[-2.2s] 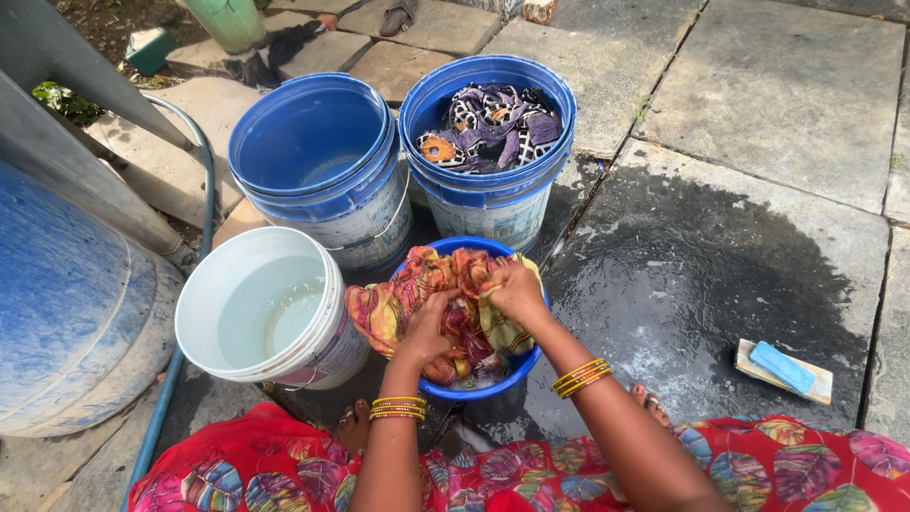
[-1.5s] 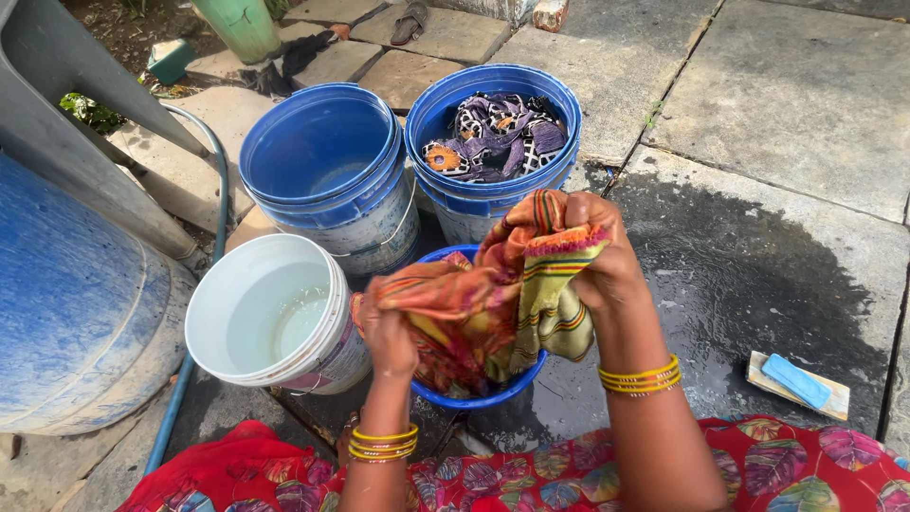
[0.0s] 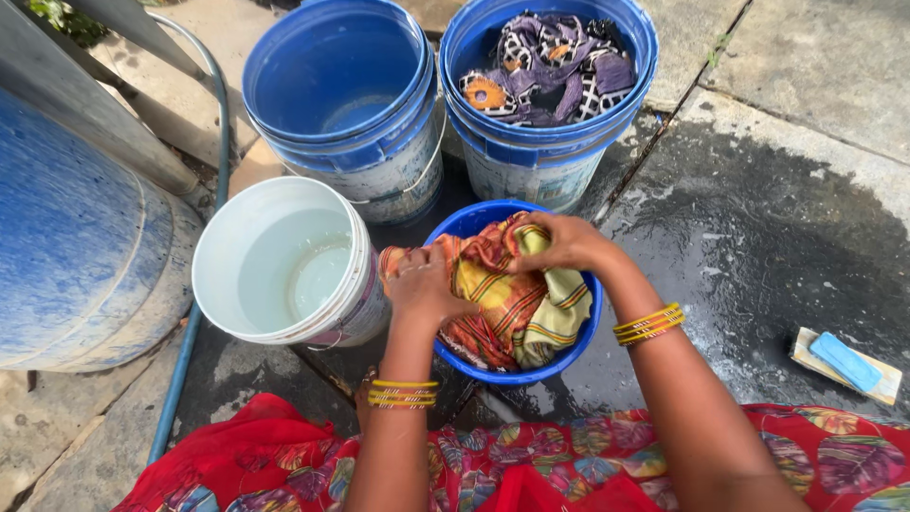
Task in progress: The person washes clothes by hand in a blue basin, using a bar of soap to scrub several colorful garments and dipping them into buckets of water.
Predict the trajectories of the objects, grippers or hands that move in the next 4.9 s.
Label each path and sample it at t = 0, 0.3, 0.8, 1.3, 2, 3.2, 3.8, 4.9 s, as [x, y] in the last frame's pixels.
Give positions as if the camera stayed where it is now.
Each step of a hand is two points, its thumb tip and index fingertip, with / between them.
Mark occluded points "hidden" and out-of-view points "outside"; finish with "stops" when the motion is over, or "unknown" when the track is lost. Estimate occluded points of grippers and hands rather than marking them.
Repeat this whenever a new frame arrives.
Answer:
red, orange and yellow patterned garment: [498, 296] [508, 309] [506, 335] [502, 317] [507, 319] [574, 227] [553, 264] [535, 266]
left hand: [479, 306]/[435, 243] [487, 334]/[475, 285] [492, 322]/[491, 288] [483, 337]/[488, 304] [502, 349]/[494, 319] [547, 229]/[557, 213] [542, 257]/[530, 238] [529, 316]/[525, 304]
right hand: [518, 271]/[526, 228] [532, 340]/[510, 269] [518, 300]/[514, 283] [515, 322]/[503, 278] [532, 336]/[534, 330] [582, 238]/[578, 213] [579, 242]/[567, 203] [536, 343]/[550, 325]

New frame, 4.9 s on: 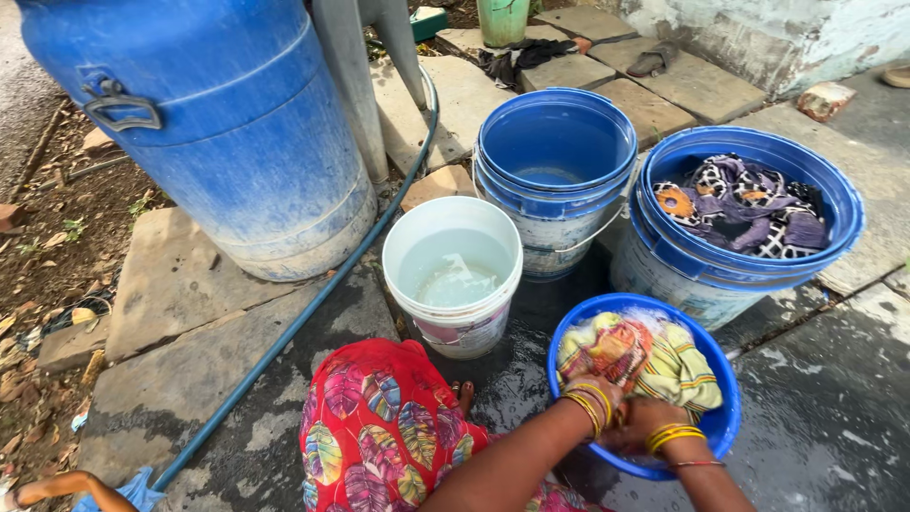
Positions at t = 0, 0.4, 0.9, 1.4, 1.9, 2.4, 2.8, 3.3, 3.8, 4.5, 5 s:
red, orange and yellow patterned garment: [636, 367] [646, 389] [665, 360] [673, 351] [611, 367] [657, 381] [668, 394] [657, 387] [647, 379] [641, 402] [621, 372]
left hand: [609, 411]/[608, 399] [610, 423]/[606, 383] [605, 387]/[575, 378] [599, 281]/[596, 279] [573, 296]/[581, 289] [589, 326]/[602, 327] [592, 329]/[608, 339] [599, 330]/[610, 336] [589, 314]/[612, 325] [658, 385]/[647, 334] [575, 303]/[576, 290]
right hand: [609, 439]/[627, 430] [643, 391]/[637, 389] [743, 299]/[757, 290] [783, 305]/[791, 285] [634, 363]/[656, 307] [590, 334]/[598, 354] [618, 327]/[617, 343] [613, 322]/[608, 337] [568, 340]/[569, 360] [659, 302]/[666, 326] [666, 336]/[655, 332]

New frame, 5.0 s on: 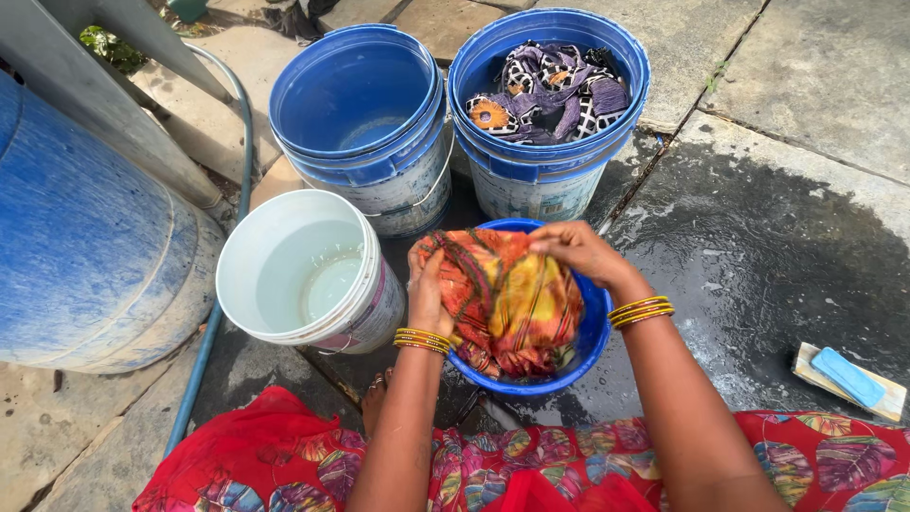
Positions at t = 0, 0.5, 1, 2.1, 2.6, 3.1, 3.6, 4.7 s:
red, orange and yellow patterned garment: [505, 299] [517, 320] [515, 315] [499, 309] [523, 319] [524, 314] [541, 312] [525, 283]
left hand: [437, 255]/[434, 241] [481, 275]/[492, 282] [486, 267]/[496, 263] [442, 253]/[447, 246] [504, 277]/[505, 264] [525, 282]/[495, 268] [527, 361]/[521, 287] [479, 317]/[462, 305]
right hand: [529, 248]/[522, 246] [497, 237]/[507, 260] [514, 231]/[526, 248] [510, 251]/[515, 256] [511, 241]/[521, 263] [542, 240]/[553, 249] [529, 239]/[544, 237] [501, 319]/[523, 311]

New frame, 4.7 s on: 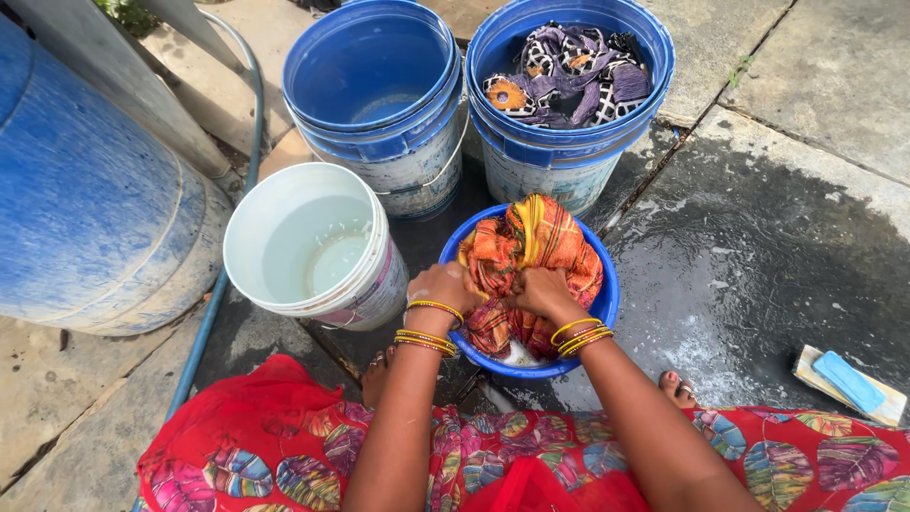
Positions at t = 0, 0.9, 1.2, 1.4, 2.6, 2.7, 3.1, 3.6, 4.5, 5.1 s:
red, orange and yellow patterned garment: [529, 273] [533, 272] [528, 271] [531, 281] [542, 301] [540, 302] [530, 313] [533, 317] stops
left hand: [480, 304]/[464, 291] [442, 233]/[449, 236] [472, 244]/[466, 241] [490, 310]/[470, 265] [499, 287]/[497, 285] [500, 288]/[495, 285] [502, 273]/[488, 262] [505, 291]/[496, 289] [495, 334]/[497, 312] [505, 303]/[500, 292]
right hand: [502, 307]/[524, 301] [586, 224]/[637, 232] [565, 217]/[613, 220] [554, 251]/[582, 241] [521, 277]/[523, 260] [515, 265]/[519, 263] [510, 249]/[517, 214] [520, 262]/[533, 250] [533, 294]/[545, 259] [540, 260]/[550, 242]

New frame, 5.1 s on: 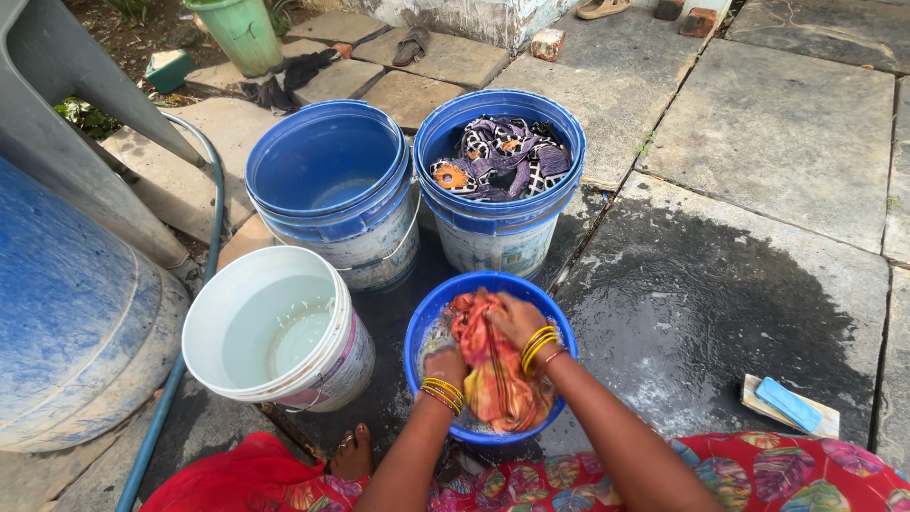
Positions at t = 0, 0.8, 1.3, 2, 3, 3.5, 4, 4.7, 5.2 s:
red, orange and yellow patterned garment: [492, 363] [472, 326] [452, 333] [512, 321] [498, 343] [495, 347] [497, 352] [485, 348] [488, 349]
left hand: [462, 359]/[456, 348] [409, 261]/[395, 258] [369, 275]/[379, 267] [453, 317]/[426, 292] [441, 302]/[435, 297] [426, 307]/[435, 318] [447, 310]/[466, 310] [436, 296]/[444, 294] [435, 299]/[442, 292]
right hand: [487, 312]/[495, 296] [482, 375]/[507, 347] [456, 351]/[485, 347] [555, 228]/[544, 245] [502, 270]/[514, 259] [482, 273]/[483, 263] [456, 284]/[467, 308] [493, 258]/[496, 266] [517, 265]/[499, 278]

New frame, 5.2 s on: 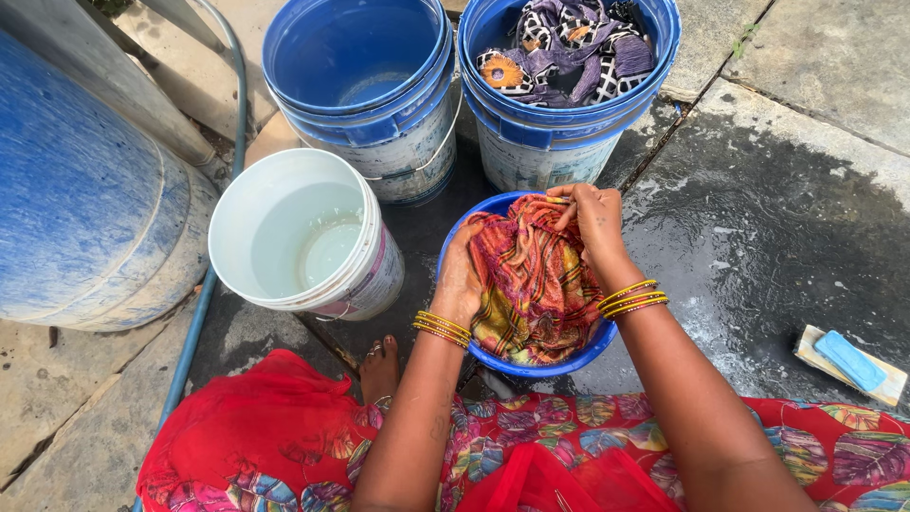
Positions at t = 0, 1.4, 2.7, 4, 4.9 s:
red, orange and yellow patterned garment: [532, 282] [530, 287] [509, 278] [538, 286] [518, 277]
left hand: [479, 224]/[488, 216] [499, 240]/[481, 233] [598, 316]/[587, 304] [538, 337]/[532, 246] [501, 249]/[506, 225]
right hand: [578, 191]/[554, 205] [580, 214]/[581, 220] [551, 231]/[547, 232] [561, 198]/[554, 202] [503, 297]/[560, 195]

